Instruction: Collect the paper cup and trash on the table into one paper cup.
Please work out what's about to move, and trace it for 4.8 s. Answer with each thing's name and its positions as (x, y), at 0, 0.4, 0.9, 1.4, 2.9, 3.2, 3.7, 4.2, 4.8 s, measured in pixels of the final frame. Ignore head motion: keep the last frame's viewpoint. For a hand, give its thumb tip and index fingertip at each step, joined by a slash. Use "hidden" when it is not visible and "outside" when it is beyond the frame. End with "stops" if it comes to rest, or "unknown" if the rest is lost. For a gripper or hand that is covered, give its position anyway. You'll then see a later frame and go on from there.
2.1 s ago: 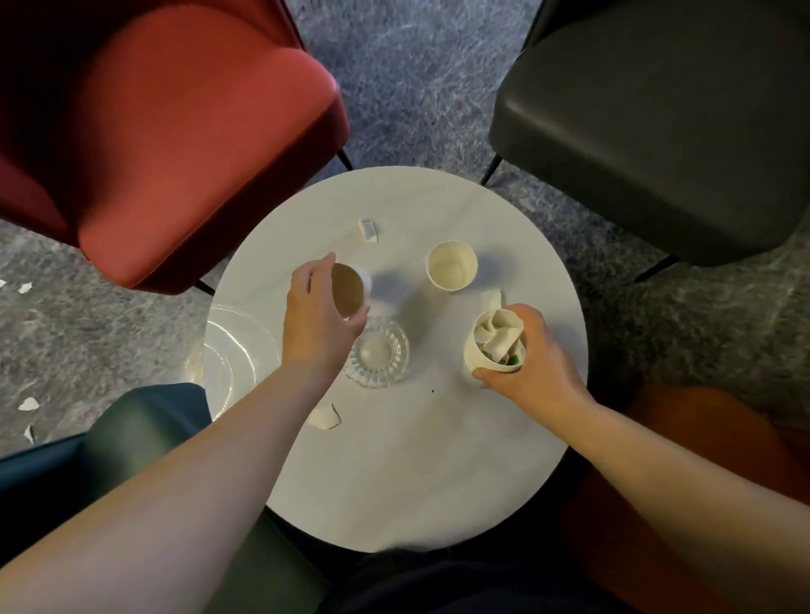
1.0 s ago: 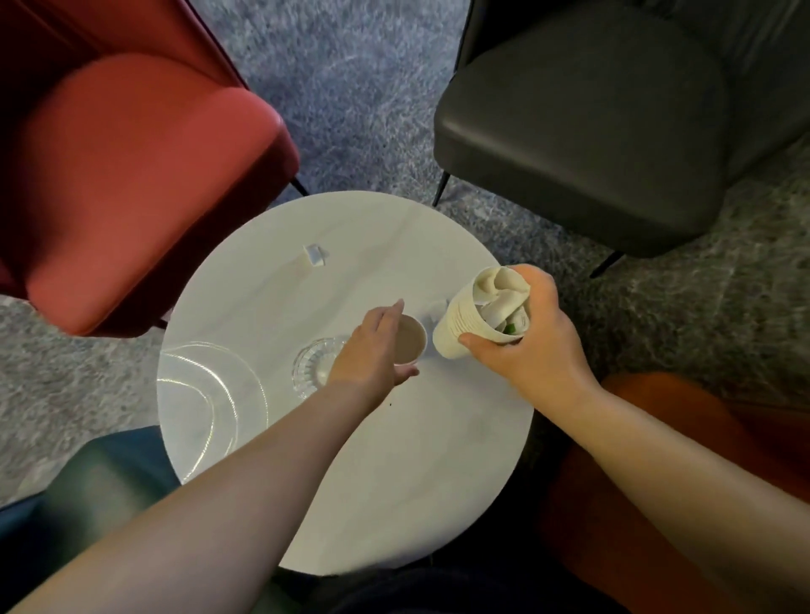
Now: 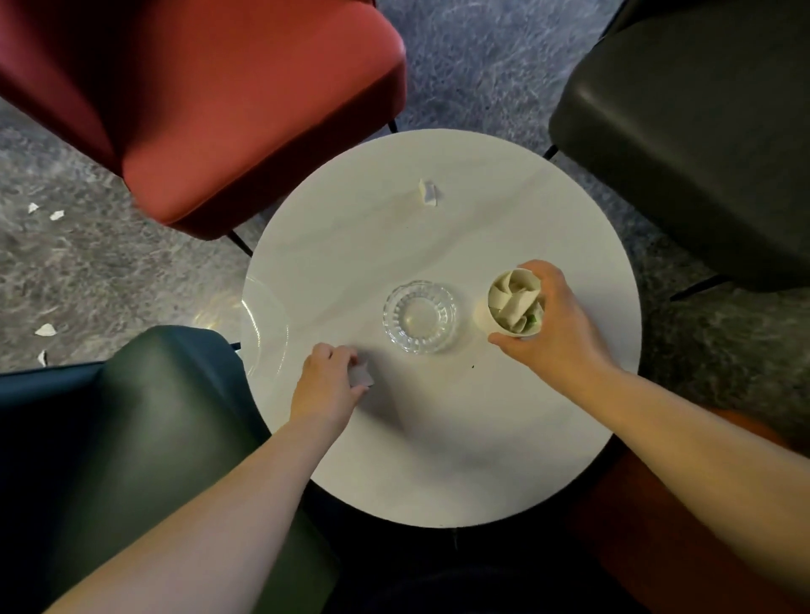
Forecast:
stack of paper cups filled with scraps: (513, 304) (502, 304) (503, 303) (501, 303) (503, 301) (521, 294) (538, 319) (555, 340) (568, 344)
torn white paper scrap: (361, 376) (361, 362) (382, 351) (376, 356) (518, 299) (528, 298) (545, 322) (564, 344) (580, 348)
folded white paper scrap: (428, 192) (428, 192) (428, 192) (428, 192) (428, 192) (428, 192) (443, 199) (559, 286) (555, 276)
square white paper scrap: (555, 278) (555, 278) (555, 278) (555, 278) (555, 278) (555, 278) (555, 278) (558, 273) (567, 264)
left hand: (366, 386)/(356, 359) (367, 363)/(362, 357) (362, 304)/(363, 296) (371, 362)/(370, 339) (509, 291)/(499, 243) (436, 204)/(426, 192) (438, 198)/(442, 195) (551, 288)/(545, 272) (546, 275)/(548, 272)
right hand: (488, 339)/(518, 279) (475, 340)/(506, 278) (477, 338)/(509, 275) (479, 339)/(504, 272) (478, 331)/(502, 277) (493, 325)/(527, 264) (509, 353)/(543, 288) (526, 371)/(560, 306) (540, 376)/(575, 308)

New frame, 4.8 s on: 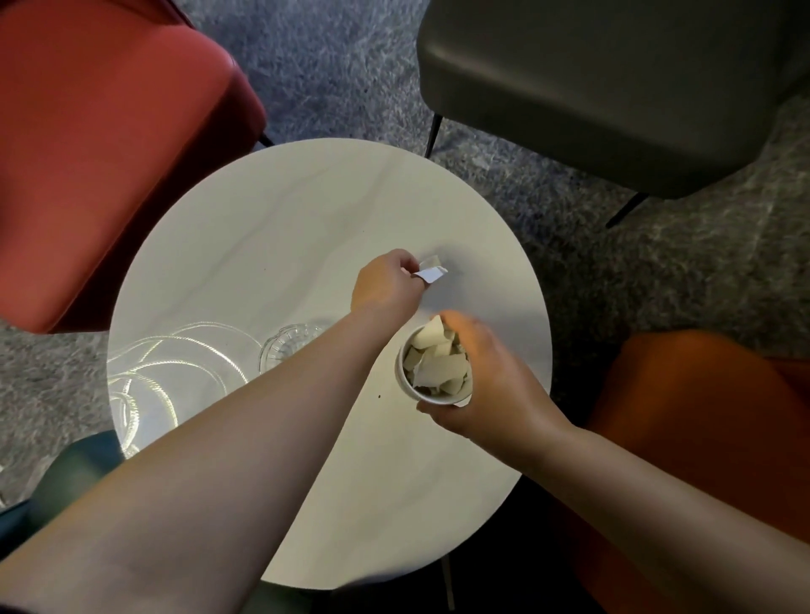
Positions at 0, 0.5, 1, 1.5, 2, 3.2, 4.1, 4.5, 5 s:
stack of paper cups filled with scraps: (435, 363) (428, 368) (423, 365) (417, 378) (425, 401) (534, 102) outside outside outside
folded white paper scrap: (430, 275) (423, 370) (432, 390) (424, 396) (435, 422) (546, 107) outside outside outside
square white paper scrap: (429, 262) (424, 359) hidden hidden hidden hidden hidden hidden hidden
left hand: (420, 276)/(421, 273) (406, 365)/(410, 373) (410, 398)/(423, 387) (348, 396)/(363, 353) (353, 451)/(389, 398) (367, 307)/(325, 289) (363, 16)/(321, 37) outside outside
right hand: (418, 407)/(429, 322) (408, 412)/(406, 345) (404, 409)/(412, 342) (399, 433)/(412, 340) (411, 463)/(410, 363) (539, 202)/(501, 41) outside outside outside

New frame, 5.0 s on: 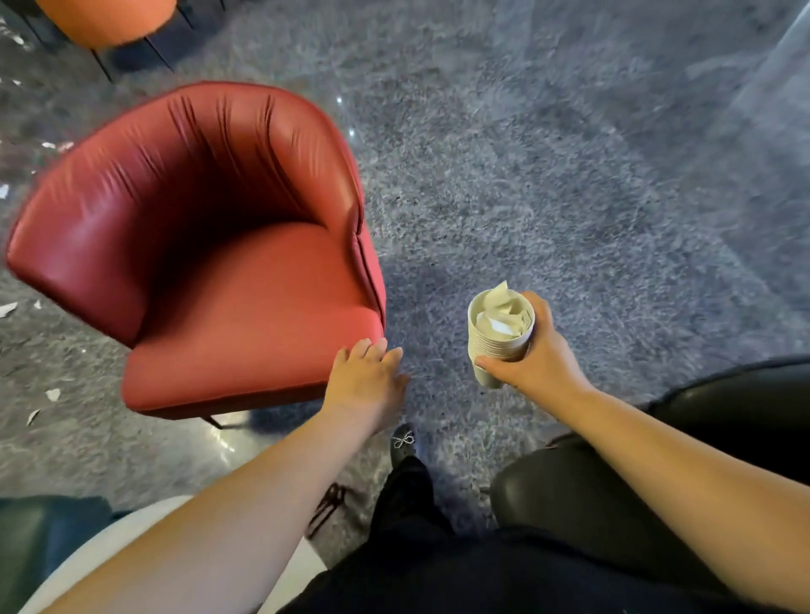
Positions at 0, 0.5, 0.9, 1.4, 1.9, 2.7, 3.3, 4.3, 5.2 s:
stack of paper cups filled with scraps: (499, 334) (463, 151) (485, 41) outside outside outside outside outside outside
folded white paper scrap: (502, 327) (466, 149) (486, 40) outside outside hidden hidden hidden hidden
left hand: (402, 372)/(396, 346) (403, 208)/(403, 192) (418, 107)/(412, 104) (411, 33)/(403, 34) outside outside outside outside outside
right hand: (477, 362)/(507, 297) (444, 179)/(477, 126) (471, 66)/(491, 23) outside outside outside outside outside outside

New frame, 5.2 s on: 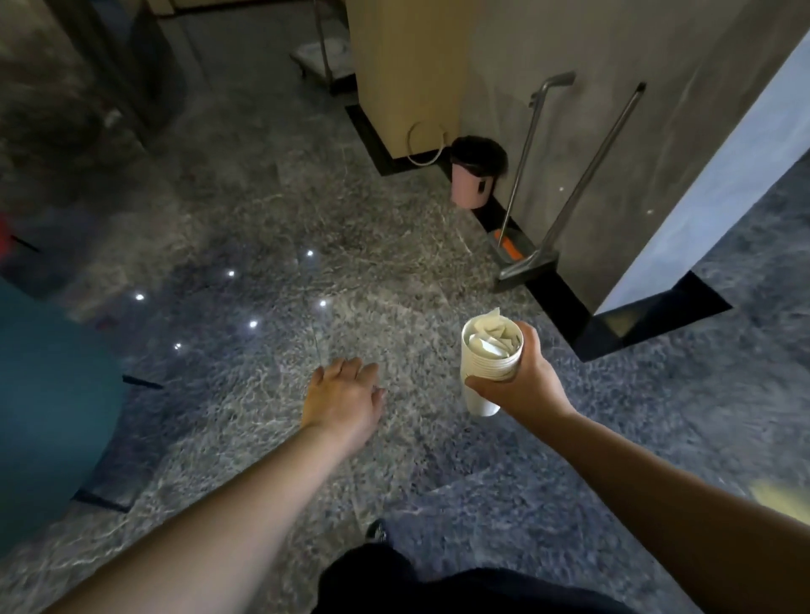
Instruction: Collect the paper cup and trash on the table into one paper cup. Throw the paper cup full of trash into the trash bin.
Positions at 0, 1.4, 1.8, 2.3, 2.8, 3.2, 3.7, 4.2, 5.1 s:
stack of paper cups filled with scraps: (490, 361) (451, 133) (453, 103) (483, 99) (487, 134) (484, 166) (471, 180) (471, 180) hidden
left hand: (382, 387)/(375, 365) (393, 115)/(394, 113) (404, 81)/(407, 81) (436, 72)/(438, 74) (448, 106)/(451, 105) (455, 149)/(462, 140) (453, 139)/(459, 134) (462, 85)/(462, 90) (521, 61)/(523, 68)
right hand: (467, 383)/(499, 328) (428, 95)/(446, 71) (429, 61)/(449, 48) (465, 62)/(481, 44) (473, 98)/(489, 87) (472, 133)/(489, 132) (473, 144)/(486, 146) (481, 93)/(482, 91) (509, 108)/(512, 110)

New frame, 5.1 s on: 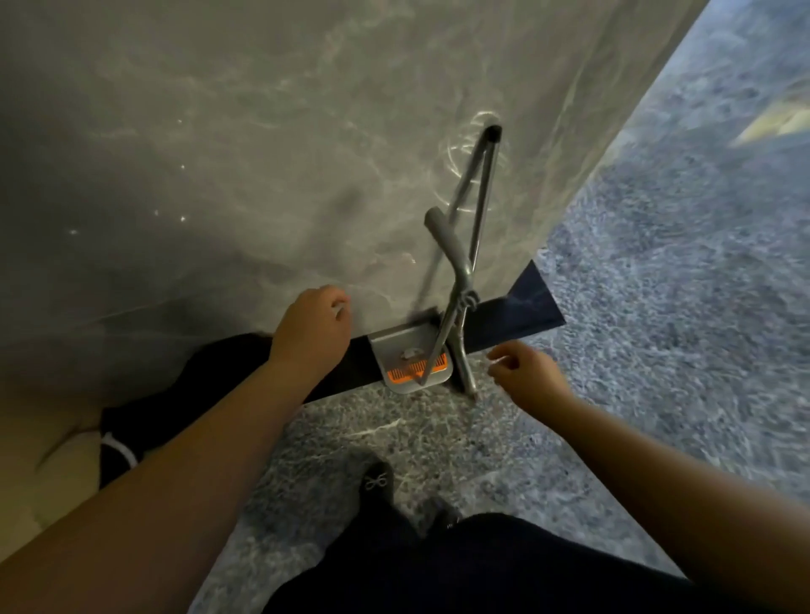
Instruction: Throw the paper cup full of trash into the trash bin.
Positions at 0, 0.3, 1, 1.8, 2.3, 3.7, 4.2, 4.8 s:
gray long-handled dustpan with orange comb: (411, 357) (411, 357) (450, 265) (433, 263) (402, 324) (400, 387) (404, 497) outside
gray broom with metal handle: (461, 332) (461, 332) (461, 332) (467, 320) (454, 368) (436, 450) (464, 489) outside
left hand: (346, 299)/(347, 297) (430, 241)/(400, 215) (431, 201)/(417, 194) (421, 210)/(410, 204) (413, 298)/(415, 277) (404, 416)/(425, 395) (446, 473)/(473, 463) outside
right hand: (490, 364)/(487, 358) (533, 280)/(526, 272) (495, 155)/(519, 137) (492, 170)/(502, 171) (478, 308)/(484, 313) (375, 499)/(397, 492) (373, 587)/(396, 576) outside

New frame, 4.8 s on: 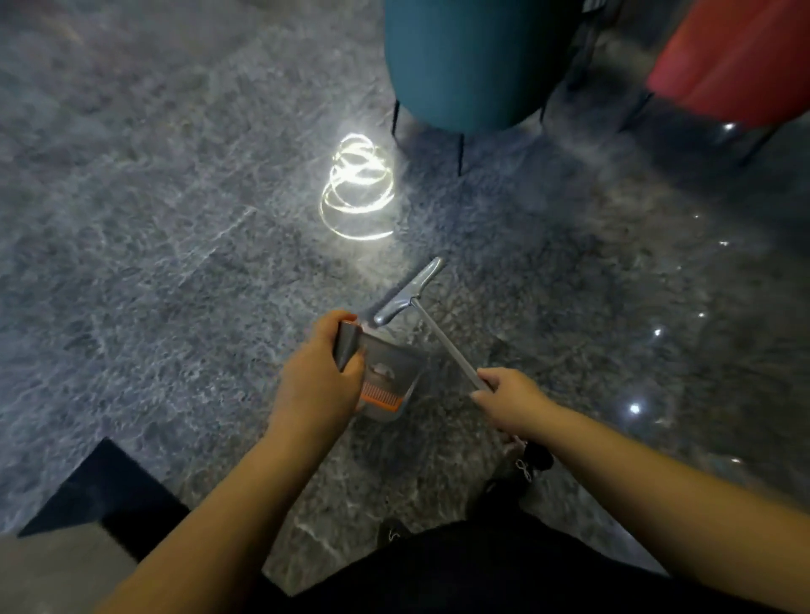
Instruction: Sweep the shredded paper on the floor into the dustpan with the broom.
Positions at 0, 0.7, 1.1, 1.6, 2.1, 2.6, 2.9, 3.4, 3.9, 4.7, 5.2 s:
gray long-handled dustpan with orange comb: (386, 377) (708, 268) outside outside outside outside outside outside outside outside outside
gray broom with metal handle: (429, 320) (697, 257) outside outside outside outside outside outside outside outside outside
left hand: (359, 351)/(354, 318) (686, 216)/(692, 192) outside outside outside outside outside outside outside outside outside
right hand: (470, 389)/(464, 385) (728, 351)/(725, 304) outside outside outside outside outside outside outside outside outside

